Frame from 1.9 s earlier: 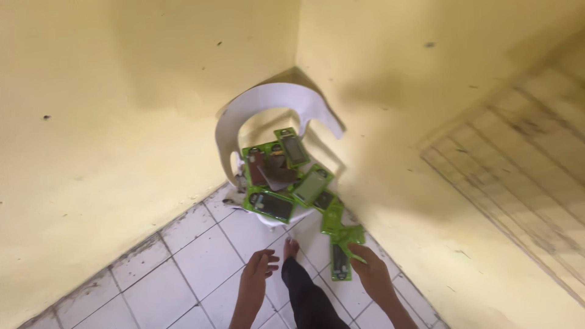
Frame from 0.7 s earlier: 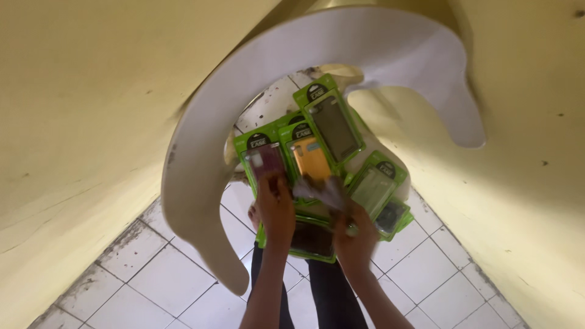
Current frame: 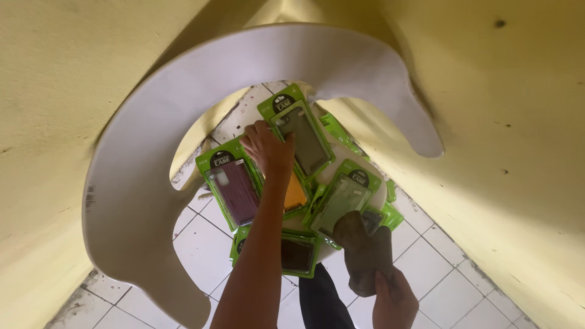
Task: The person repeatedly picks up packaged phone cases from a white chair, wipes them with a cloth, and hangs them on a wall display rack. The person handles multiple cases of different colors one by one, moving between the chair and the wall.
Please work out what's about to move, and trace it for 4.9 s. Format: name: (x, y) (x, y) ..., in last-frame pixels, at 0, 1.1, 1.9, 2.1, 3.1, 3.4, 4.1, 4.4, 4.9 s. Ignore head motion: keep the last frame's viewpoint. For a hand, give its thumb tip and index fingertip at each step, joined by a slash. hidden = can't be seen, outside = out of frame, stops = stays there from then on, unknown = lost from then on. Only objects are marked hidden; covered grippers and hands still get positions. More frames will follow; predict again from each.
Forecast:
dark gray phone case in green packaging: (298, 133) outside hidden hidden hidden hidden hidden outside outside
dark brown wiping cloth: (364, 251) hidden hidden outside hidden hidden hidden outside (307, 224)
left hand: (294, 137)/(268, 129) outside unknown

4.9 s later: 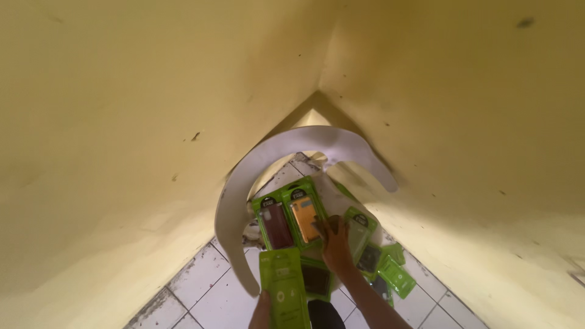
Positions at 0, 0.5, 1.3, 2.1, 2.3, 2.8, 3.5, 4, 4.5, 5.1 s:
dark gray phone case in green packaging: (284, 297) (304, 267) outside outside outside hidden hidden hidden hidden hidden
dark brown wiping cloth: (327, 228) (316, 220) stops
left hand: (264, 251)/(281, 243) (306, 263)/(298, 245) outside outside outside unknown
right hand: (323, 236)/(315, 221) (329, 257)/(322, 252) outside outside outside unknown

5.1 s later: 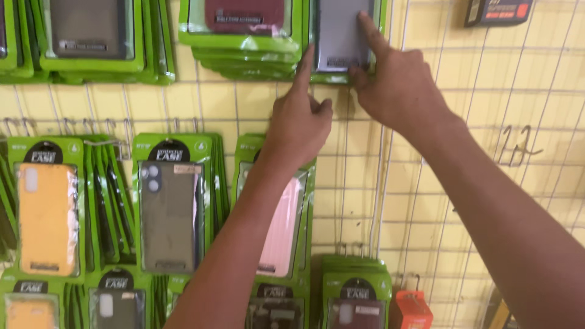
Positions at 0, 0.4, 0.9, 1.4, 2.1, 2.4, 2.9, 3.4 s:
dark gray phone case in green packaging: (344, 23) (338, 44) hidden hidden hidden hidden hidden hidden
left hand: (329, 106)/(306, 48) (326, 113)/(303, 69) outside/(223, 322) outside unknown
right hand: (353, 74)/(368, 12) (354, 100)/(369, 41) (364, 312)/(364, 279) outside outside outside outside outside

